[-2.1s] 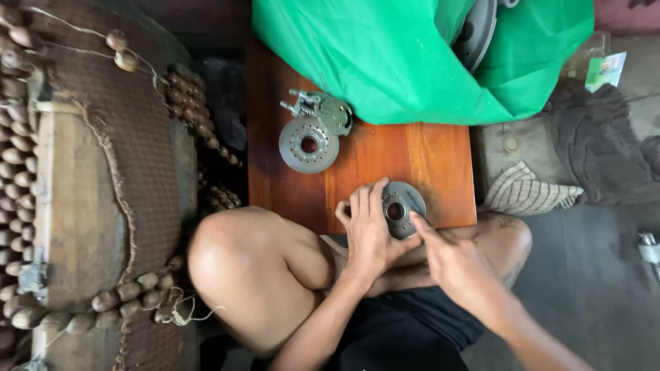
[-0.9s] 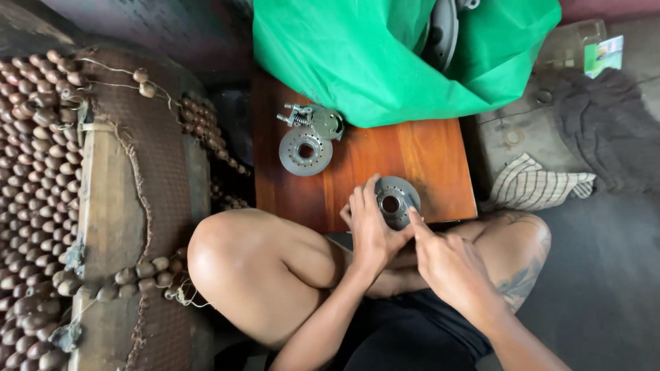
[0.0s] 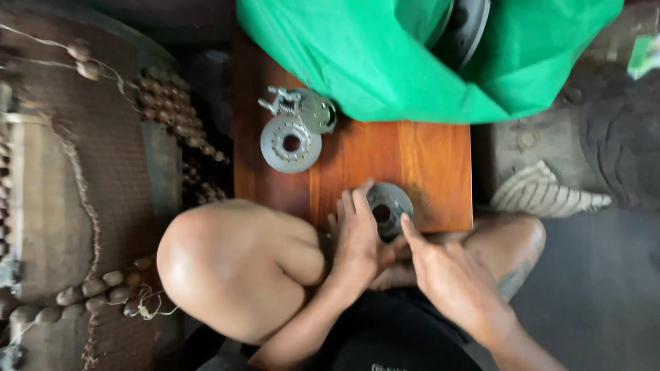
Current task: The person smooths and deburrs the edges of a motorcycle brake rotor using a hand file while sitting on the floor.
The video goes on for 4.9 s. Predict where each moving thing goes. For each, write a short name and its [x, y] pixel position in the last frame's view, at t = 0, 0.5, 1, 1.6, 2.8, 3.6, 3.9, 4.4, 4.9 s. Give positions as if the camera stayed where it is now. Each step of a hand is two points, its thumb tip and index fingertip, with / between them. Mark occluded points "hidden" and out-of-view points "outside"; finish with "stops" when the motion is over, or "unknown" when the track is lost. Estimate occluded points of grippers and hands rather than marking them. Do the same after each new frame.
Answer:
round drilled metal brake rotor: [385, 211] [380, 214] [375, 217] [372, 217] [382, 224] [379, 222] [379, 222] [379, 216] [383, 215]
thin metal hand file: [402, 213] [399, 194] [394, 193] [395, 203] [404, 211] [398, 203] [401, 209] [404, 197] [411, 215]
left hand: [404, 238]/[369, 181] [395, 250]/[369, 182] [394, 251]/[365, 186] [390, 246]/[361, 187] [399, 254]/[371, 193] [400, 246]/[368, 191] [400, 248]/[368, 190] [399, 243]/[372, 184] [407, 239]/[373, 183]
right hand: [419, 256]/[409, 220] [408, 237]/[397, 200] [404, 233]/[395, 200] [403, 245]/[398, 213] [412, 251]/[412, 216] [403, 245]/[400, 211] [409, 252]/[402, 219] [413, 237]/[407, 207] [417, 254]/[412, 226]

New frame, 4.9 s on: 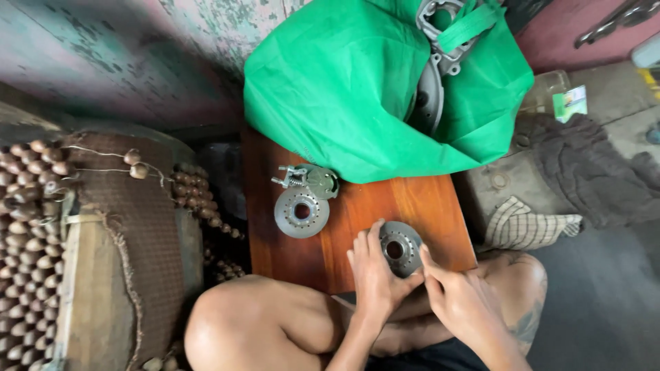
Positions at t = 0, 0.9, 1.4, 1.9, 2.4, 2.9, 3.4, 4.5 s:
thin metal hand file: [421, 245] [405, 218] [415, 239] [415, 233] [404, 219] [412, 234] [406, 227] [402, 224]
right hand: [435, 281]/[424, 255] [419, 252]/[408, 228] [430, 277]/[419, 249] [427, 270]/[417, 256] [419, 253]/[407, 232] [429, 273]/[415, 244] [419, 264]/[408, 240] [412, 257]/[406, 236]

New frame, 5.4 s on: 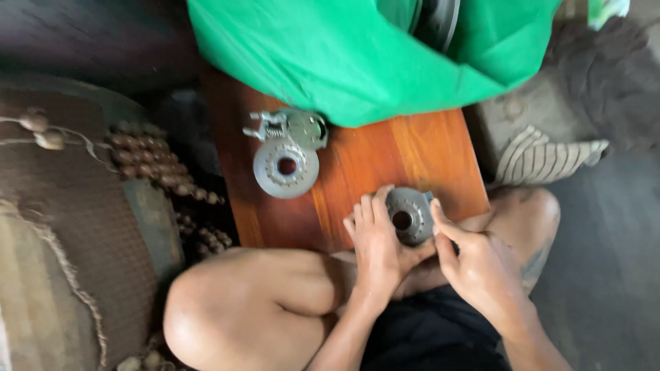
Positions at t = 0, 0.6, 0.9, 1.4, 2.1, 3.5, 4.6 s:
thin metal hand file: [430, 199] [415, 188] [417, 186] [424, 200] [429, 217] [422, 202] [429, 211]
left hand: [437, 237]/[392, 187] [427, 246]/[389, 184] [426, 244]/[387, 184] [427, 249]/[389, 187] [432, 251]/[383, 179] [424, 249]/[385, 182] [427, 245]/[385, 182]
right hand: [442, 242]/[433, 210] [430, 229]/[413, 199] [429, 224]/[415, 197] [441, 240]/[423, 214] [443, 254]/[432, 226] [430, 241]/[419, 210] [438, 249]/[425, 219]

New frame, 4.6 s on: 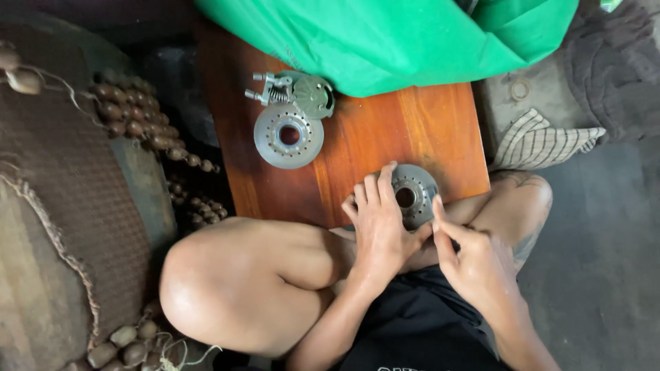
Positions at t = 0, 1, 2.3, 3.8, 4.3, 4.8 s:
thin metal hand file: [434, 196] [434, 191] [428, 169] [437, 196] [429, 185] [418, 164]
right hand: [441, 234]/[429, 204] [441, 230]/[429, 200] [436, 207]/[425, 180] [452, 236]/[441, 208] [442, 223]/[433, 195] [432, 200]/[419, 171]

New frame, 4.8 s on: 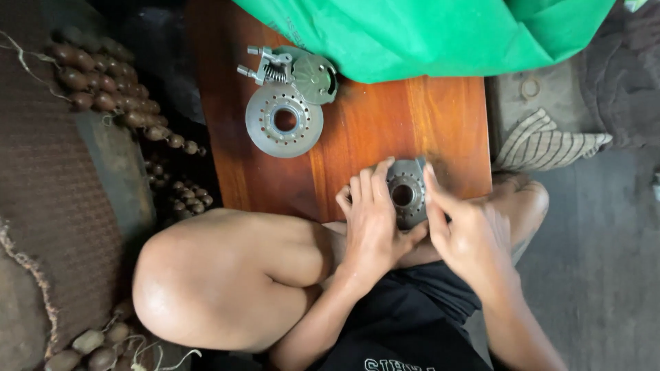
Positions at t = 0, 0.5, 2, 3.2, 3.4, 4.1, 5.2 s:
round drilled metal brake rotor: [403, 194] [406, 198] [420, 202] [417, 195] [415, 196] [414, 196] [408, 194]
thin metal hand file: [423, 165] [427, 171] [456, 180] [453, 153] [443, 163] [441, 170] [426, 175]
left hand: [426, 232]/[391, 158] [424, 242]/[396, 162] [408, 172]/[414, 147] [428, 189]/[386, 149] stops
right hand: [434, 205]/[423, 173] [439, 213]/[425, 181] [470, 192]/[461, 184] [425, 162]/[437, 160] [414, 171]/[425, 168] [412, 174]/[420, 175] [400, 183]/[410, 182]

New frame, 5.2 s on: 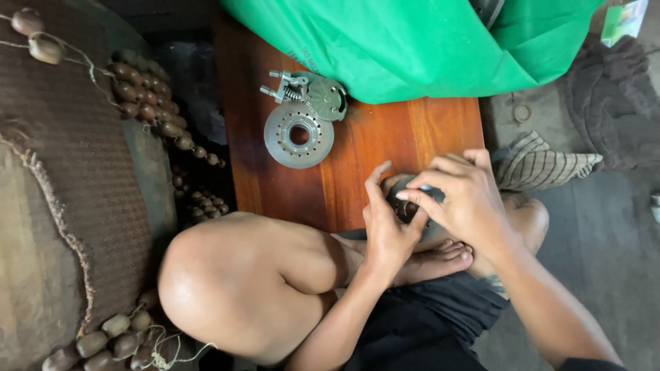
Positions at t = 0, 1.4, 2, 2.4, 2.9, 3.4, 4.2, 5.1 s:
thin metal hand file: [426, 189] [437, 181] [419, 194] [437, 168] [451, 171] [435, 165] [439, 163] [420, 192]
left hand: [428, 204]/[388, 165] [410, 212]/[392, 187] [404, 212]/[375, 175] [405, 211]/[379, 173] [412, 206]/[379, 162] [406, 206]/[379, 171] [405, 207]/[381, 169] [407, 208]/[386, 170]
right hand: [402, 196]/[412, 195] [412, 189]/[423, 186] [391, 200]/[399, 198] [413, 177]/[423, 173] [423, 174]/[433, 172] [409, 171]/[419, 169] [412, 174]/[424, 169] [399, 193]/[408, 190]

